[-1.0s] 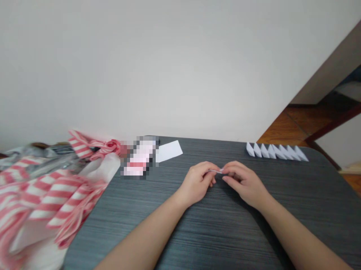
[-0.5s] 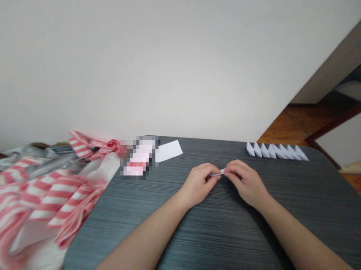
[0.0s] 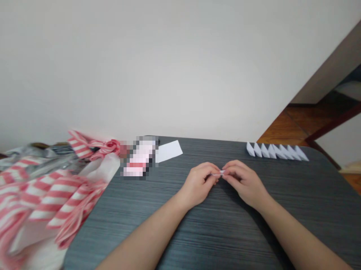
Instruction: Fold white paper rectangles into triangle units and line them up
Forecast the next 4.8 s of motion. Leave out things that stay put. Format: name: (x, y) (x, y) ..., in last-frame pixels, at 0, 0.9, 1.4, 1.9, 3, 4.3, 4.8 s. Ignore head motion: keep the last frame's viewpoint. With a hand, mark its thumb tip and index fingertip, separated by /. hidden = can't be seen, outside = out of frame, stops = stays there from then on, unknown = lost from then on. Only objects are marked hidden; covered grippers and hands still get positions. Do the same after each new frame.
folded white paper piece: (220, 173) (221, 174) (221, 174) (221, 174) (219, 173) (218, 179) (217, 181)

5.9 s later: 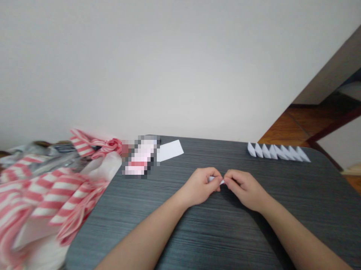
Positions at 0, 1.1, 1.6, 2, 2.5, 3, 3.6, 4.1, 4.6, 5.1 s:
folded white paper piece: (219, 181) (223, 169) (224, 167) (224, 169) (225, 170) (223, 170) (224, 169) (225, 176) stops
left hand: (222, 180)/(222, 186) (218, 169)/(222, 180) (219, 169)/(221, 175) (218, 170)/(218, 182) (220, 173)/(218, 184) (218, 171)/(217, 184) (218, 171)/(216, 185) (223, 178)/(225, 171) (229, 185)/(227, 179) (226, 180)/(224, 175)
right hand: (225, 180)/(228, 189) (235, 172)/(237, 181) (235, 172)/(235, 179) (235, 172)/(237, 183) (234, 173)/(238, 184) (233, 173)/(234, 183) (235, 171)/(237, 182) (232, 175)/(238, 186) (227, 180)/(226, 181) (229, 178)/(226, 173)

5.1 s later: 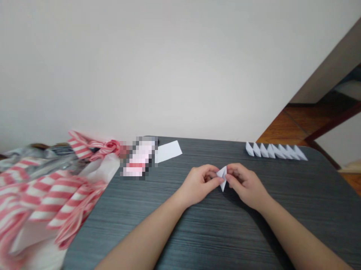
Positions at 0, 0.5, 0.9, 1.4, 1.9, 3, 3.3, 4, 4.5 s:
left hand: (223, 180)/(222, 175) (221, 177)/(222, 172) (219, 174)/(219, 165) (221, 176)/(220, 177) (223, 177)/(222, 179) (220, 176)/(219, 187) (220, 176)/(219, 187) (221, 179)/(219, 192) (221, 177)/(220, 189)
right hand: (226, 177)/(223, 173) (227, 177)/(221, 168) (230, 177)/(220, 172) (224, 180)/(221, 170) (222, 180)/(226, 188) (222, 180)/(227, 191) (225, 177)/(229, 187) (226, 174)/(228, 183) (223, 178)/(227, 188)

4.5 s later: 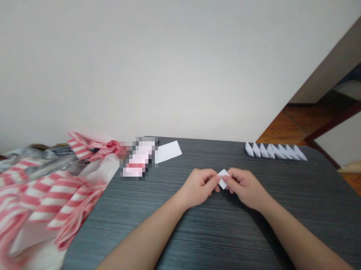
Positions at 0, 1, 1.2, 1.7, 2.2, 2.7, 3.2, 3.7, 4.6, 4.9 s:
left hand: (221, 177)/(220, 189) (220, 173)/(218, 187) (221, 174)/(221, 183) (218, 171)/(217, 181) (220, 173)/(218, 185) (221, 174)/(220, 185) (216, 169)/(219, 175) (218, 172)/(221, 174) (220, 174)/(222, 179) (221, 175)/(221, 184)
right hand: (223, 178)/(227, 188) (221, 184)/(222, 188) (221, 185)/(225, 192) (222, 186)/(224, 177) (223, 183)/(223, 182) (225, 179)/(224, 183) (225, 182)/(222, 180) (224, 184)/(219, 182) (227, 180)/(222, 180) (226, 178)/(225, 180)

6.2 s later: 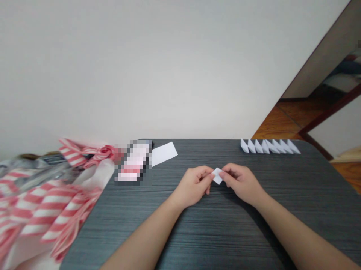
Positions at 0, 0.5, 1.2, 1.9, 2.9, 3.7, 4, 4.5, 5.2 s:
left hand: (216, 176)/(217, 181) (216, 175)/(217, 180) (215, 175)/(216, 180) (214, 175)/(216, 180) (216, 177)/(217, 187) (215, 177)/(216, 190) (215, 174)/(215, 188) (217, 176)/(215, 184) (215, 174)/(214, 184)

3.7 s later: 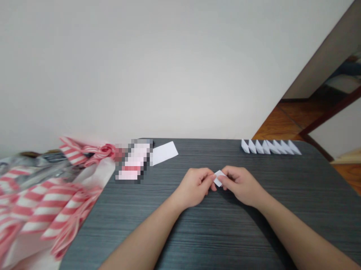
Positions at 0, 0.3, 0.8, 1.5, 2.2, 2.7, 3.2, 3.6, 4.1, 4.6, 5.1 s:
left hand: (216, 177)/(216, 190) (216, 174)/(215, 188) (218, 176)/(216, 184) (216, 174)/(214, 184) (212, 171)/(210, 184) (214, 172)/(214, 174) (215, 174)/(212, 180) (214, 173)/(213, 176) (214, 172)/(214, 178) (216, 174)/(212, 185) (215, 172)/(212, 183)
right hand: (219, 177)/(222, 186) (220, 177)/(222, 184) (220, 177)/(224, 186) (222, 175)/(226, 184) (224, 173)/(227, 182) (224, 175)/(229, 182) (221, 178)/(221, 183) (219, 181)/(218, 180) (223, 176)/(219, 173) (221, 177)/(218, 179) (220, 182)/(214, 182)

